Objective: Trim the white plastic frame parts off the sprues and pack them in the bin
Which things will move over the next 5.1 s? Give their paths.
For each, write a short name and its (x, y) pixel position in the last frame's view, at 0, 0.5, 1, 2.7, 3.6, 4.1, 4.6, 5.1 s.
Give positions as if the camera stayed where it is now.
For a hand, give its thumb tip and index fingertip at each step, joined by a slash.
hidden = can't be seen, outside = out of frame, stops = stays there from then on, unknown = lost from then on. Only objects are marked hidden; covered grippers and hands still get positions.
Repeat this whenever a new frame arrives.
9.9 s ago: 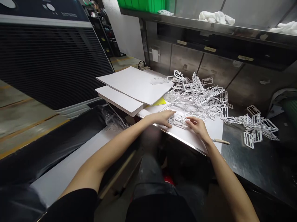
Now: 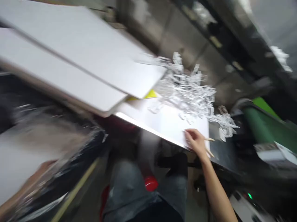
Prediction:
cutters with beige handles: (207, 146) (214, 147) (240, 154) (239, 167) (244, 169) (257, 174) (232, 162) (221, 156)
white plastic sprue with frames: hidden hidden (202, 119) (212, 166) (208, 168) (214, 168) (217, 142) (220, 147)
right hand: (182, 132)/(184, 129) (209, 151)/(207, 139) (235, 156)/(229, 150) (232, 168)/(237, 165) (232, 169)/(233, 168) (236, 165)/(245, 167) (230, 163)/(219, 160) (219, 159)/(211, 165)

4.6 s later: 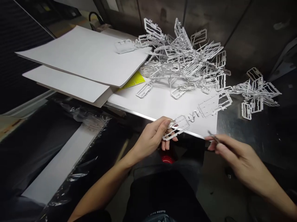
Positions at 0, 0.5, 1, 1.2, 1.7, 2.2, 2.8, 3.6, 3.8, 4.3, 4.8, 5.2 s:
cutters with beige handles: (215, 139) (201, 133) (200, 135) (200, 136) (202, 132) (201, 131) (216, 136) (222, 107) (232, 103) (228, 134) (208, 130) (208, 129)
white plastic sprue with frames: (194, 115) (201, 122) (200, 125) (201, 126) (202, 124) (202, 123) (213, 121) (204, 112) (198, 104) (193, 107) (197, 123) (197, 124)
left hand: (172, 121)/(174, 130) (182, 122)/(178, 133) (182, 122)/(178, 135) (183, 123)/(179, 135) (185, 144)/(176, 119) (179, 138)/(176, 122) (158, 119)/(153, 109) (205, 122)/(191, 111) (215, 121)/(201, 114) (189, 111)/(192, 104) (191, 120)/(190, 114) (191, 122)/(190, 115)
right hand: (215, 142)/(207, 139) (201, 137)/(196, 145) (201, 138)/(193, 143) (200, 137)/(193, 145) (202, 133)/(195, 140) (201, 133)/(196, 141) (203, 133)/(207, 133) (206, 105)/(211, 107) (225, 103)/(220, 106) (227, 129)/(215, 130) (207, 131)/(200, 139) (206, 130)/(202, 140)

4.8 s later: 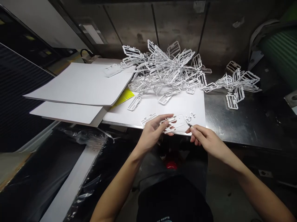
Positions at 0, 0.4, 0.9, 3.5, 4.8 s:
cutters with beige handles: (191, 126) (190, 126) (188, 125) (203, 122) (203, 122)
white plastic sprue with frames: hidden hidden hidden (122, 34) (182, 143)
left hand: (172, 121)/(173, 115) (172, 122)/(174, 116) (169, 121)/(170, 115) (115, 18)/(108, 20) (151, 140)/(152, 140)

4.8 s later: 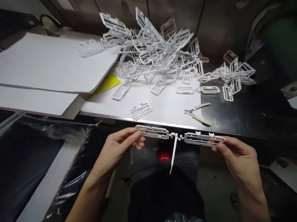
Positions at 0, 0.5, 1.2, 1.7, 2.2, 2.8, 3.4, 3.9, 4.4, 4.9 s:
cutters with beige handles: (197, 113) (197, 113) (197, 113) (198, 110) (195, 127) (188, 127) (186, 121) (186, 119) (212, 99) (222, 91)
white plastic sprue with frames: (176, 136) (175, 152) (185, 147) (175, 123) (170, 108) (178, 112) (181, 110) (197, 101) (200, 99) (186, 105)
trimmed white plastic frame: hidden hidden hidden hidden hidden hidden hidden (159, 118) (134, 109) (130, 110)
left hand: (141, 134)/(142, 134) (128, 153)/(138, 144) (147, 164)/(149, 140) (141, 122)/(148, 127) (136, 114)/(144, 121) (143, 117)/(151, 122) (164, 129)/(153, 110) (161, 125)/(160, 112) (141, 113)/(135, 100) (171, 127)/(162, 106)

